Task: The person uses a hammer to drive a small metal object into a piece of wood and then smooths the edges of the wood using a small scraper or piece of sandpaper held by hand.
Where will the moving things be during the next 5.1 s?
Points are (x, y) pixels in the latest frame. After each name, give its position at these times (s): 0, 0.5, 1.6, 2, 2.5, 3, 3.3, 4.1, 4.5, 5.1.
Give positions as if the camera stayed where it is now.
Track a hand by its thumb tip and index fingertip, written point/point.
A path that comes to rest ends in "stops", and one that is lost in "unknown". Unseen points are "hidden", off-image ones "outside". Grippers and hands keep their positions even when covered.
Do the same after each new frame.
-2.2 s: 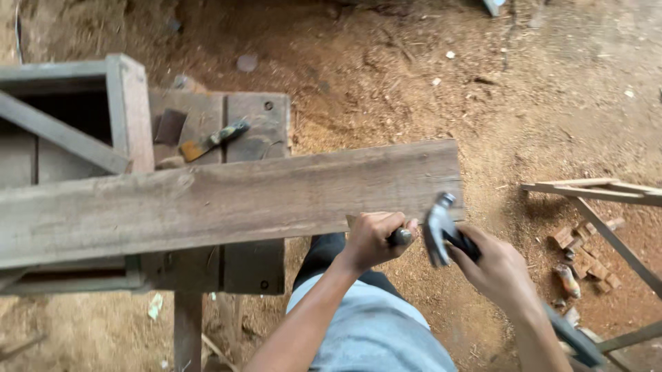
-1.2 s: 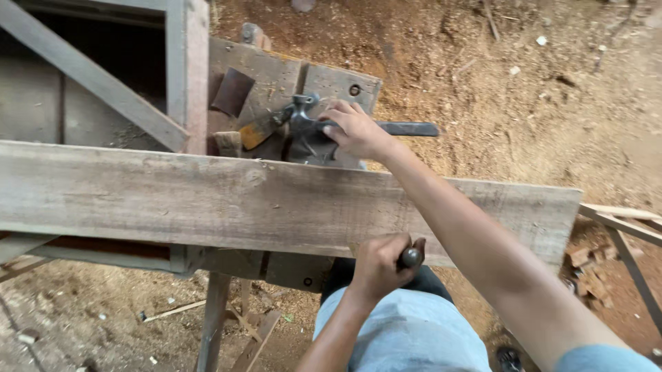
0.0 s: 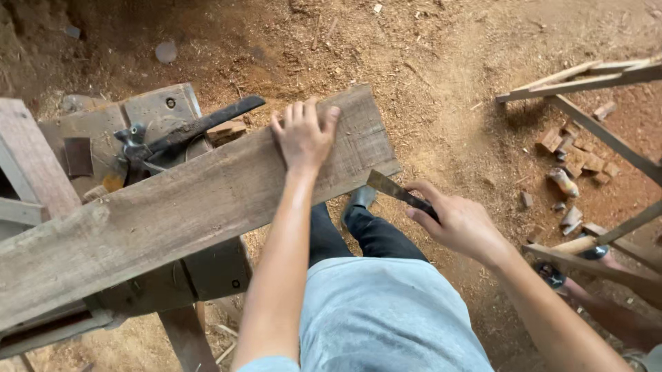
dark-handled flat chisel: (405, 196) (394, 196) (397, 188) (389, 187) (407, 187) (403, 181) (386, 174) (400, 177) (373, 185) (349, 191)
long wooden plank: (191, 207) (199, 209) (223, 191) stops
left hand: (334, 102)/(309, 86) (341, 118)/(321, 107) (386, 188)/(397, 191) (385, 187)/(392, 190) (395, 184)/(402, 186) (401, 183)/(411, 183) (391, 181)/(401, 178) (384, 183)/(400, 187) (363, 189)/(372, 190) (339, 195)/(346, 200)
right hand: (414, 212)/(412, 186) (395, 206)/(404, 200) (392, 187)/(396, 190) (393, 187)/(402, 193) (404, 185)/(410, 192) (407, 186)/(416, 195) (393, 182)/(401, 187) (399, 182)/(409, 187) (373, 188)/(381, 191) (343, 196)/(352, 200)

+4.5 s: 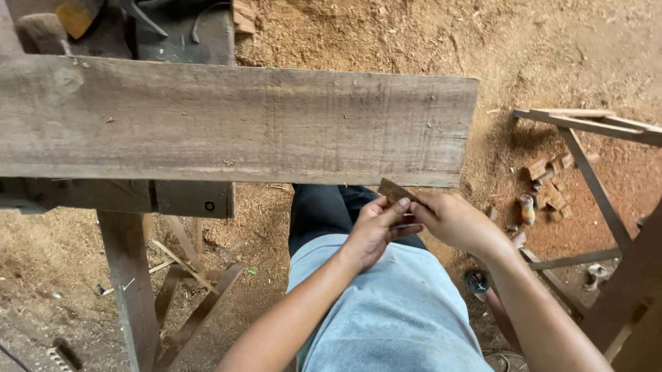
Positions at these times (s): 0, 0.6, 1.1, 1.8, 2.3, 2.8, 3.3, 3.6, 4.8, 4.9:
dark-handled flat chisel: (412, 199) (384, 195) (379, 199) (381, 193) (386, 197) (393, 183) (396, 188) (398, 184) (361, 176) (372, 187)
left hand: (399, 198)/(406, 202) (370, 193)/(374, 202) (368, 191)/(374, 199) (370, 186)/(383, 194) (374, 187)/(391, 196) (380, 183)/(397, 190) (381, 184)/(400, 188) (384, 182)/(400, 187) (358, 178)/(376, 183) (365, 179)/(381, 186)
right hand: (415, 206)/(416, 208) (379, 201)/(382, 205) (381, 209)/(394, 191) (391, 217)/(377, 200) (393, 212)/(381, 198) (404, 204)/(389, 188) (412, 201)/(393, 186) (413, 198)/(396, 184) (384, 194)/(371, 179) (377, 194)/(363, 177)

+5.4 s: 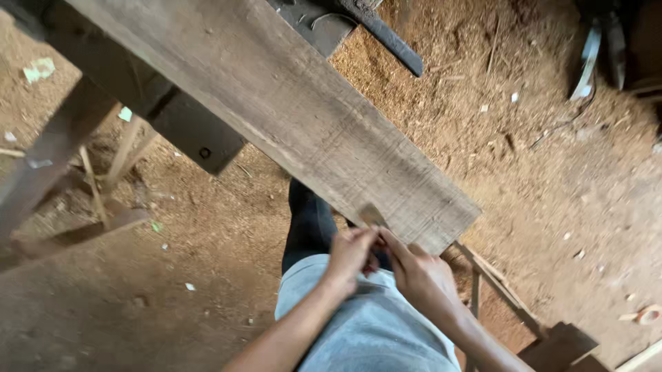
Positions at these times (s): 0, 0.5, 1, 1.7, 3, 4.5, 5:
dark-handled flat chisel: (383, 232) (383, 227) (399, 239) (410, 251) (376, 234) (375, 248) (390, 254)
left hand: (374, 217)/(380, 234) (381, 225)/(392, 238) (388, 229)/(398, 241) (393, 235)/(404, 248) (361, 222)/(374, 233) (394, 262)/(412, 274) (388, 258)/(420, 264)
right hand: (394, 246)/(387, 222) (398, 254)/(385, 223) (404, 256)/(395, 225) (408, 260)/(398, 230) (384, 251)/(369, 221) (397, 275)/(394, 259) (398, 275)/(396, 261)

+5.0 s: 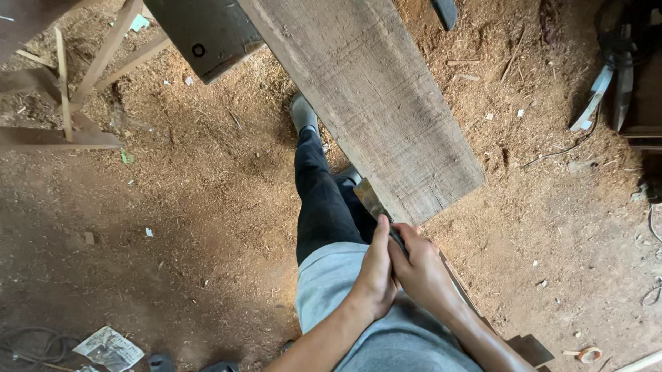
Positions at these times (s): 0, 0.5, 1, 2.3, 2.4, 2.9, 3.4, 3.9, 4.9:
dark-handled flat chisel: (383, 215) (379, 198) (386, 217) (374, 185) (381, 213) (377, 197) (376, 199) (368, 184) (350, 164)
left hand: (380, 217)/(413, 231) (388, 207)/(418, 224) (383, 210)/(413, 217) (361, 177)/(383, 195) (363, 178)/(382, 196) (363, 181)/(383, 198) (359, 170)/(378, 181) (354, 171)/(373, 181) (335, 129)/(354, 141)
right hand: (387, 236)/(387, 224) (388, 226)/(389, 216) (393, 231)/(391, 221) (381, 217)/(382, 201) (380, 216)/(381, 203) (381, 220)/(381, 208) (376, 213)/(380, 205) (372, 213)/(375, 204) (348, 172)/(352, 163)

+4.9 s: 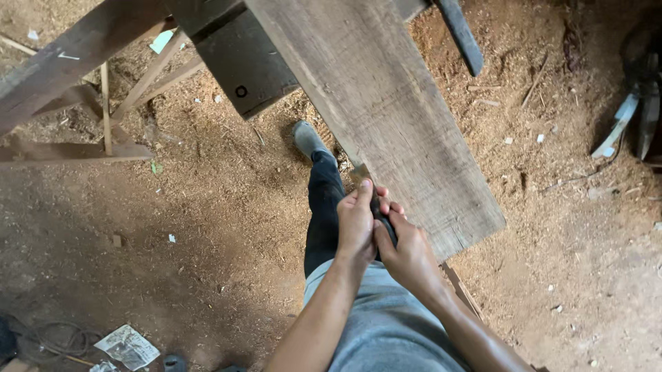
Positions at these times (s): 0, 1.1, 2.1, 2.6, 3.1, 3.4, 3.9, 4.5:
dark-handled flat chisel: (375, 205) (383, 210) (348, 156) (355, 174) (326, 136) (328, 153) (314, 115) (309, 104)
left hand: (362, 169)/(380, 182) (373, 182)/(391, 195) (344, 145)/(363, 162) (344, 145)/(363, 160) (317, 116)/(337, 132) (320, 130)/(337, 146) (311, 96)/(330, 112) (305, 87)/(325, 104)
right hand: (373, 214)/(377, 204) (386, 222)/(391, 207) (353, 187)/(361, 181) (355, 185)/(360, 181) (322, 151)/(333, 146) (327, 172)/(334, 170) (314, 136)/(325, 135) (311, 129)/(323, 125)

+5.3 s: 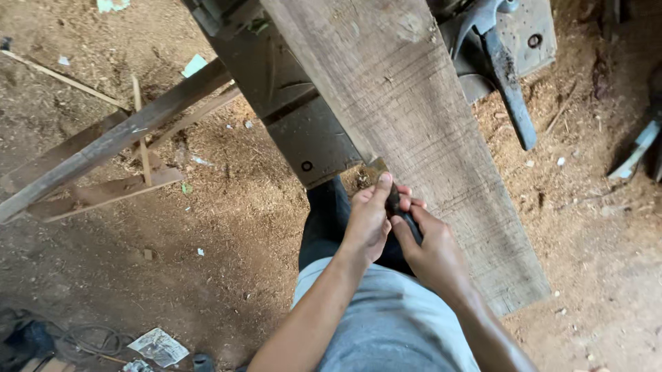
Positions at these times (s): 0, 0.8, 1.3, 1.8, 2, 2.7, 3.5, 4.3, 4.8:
dark-handled flat chisel: (393, 200) (369, 177) (359, 152) (366, 163) (348, 131) (339, 120) (333, 114) (366, 168) (422, 271)
left hand: (384, 179)/(402, 197) (356, 139)/(376, 158) (351, 134)/(371, 153) (358, 117)/(377, 138) (350, 104)/(369, 126) (329, 83)/(351, 105) (325, 81)/(345, 101) (359, 146)/(376, 168) (417, 244)/(431, 262)
right hand: (395, 226)/(399, 217) (365, 187)/(373, 178) (361, 181)/(370, 171) (361, 163)/(371, 150) (353, 154)/(363, 138) (336, 133)/(348, 129) (328, 126)/(341, 115) (367, 196)/(376, 184) (423, 292)/(427, 278)

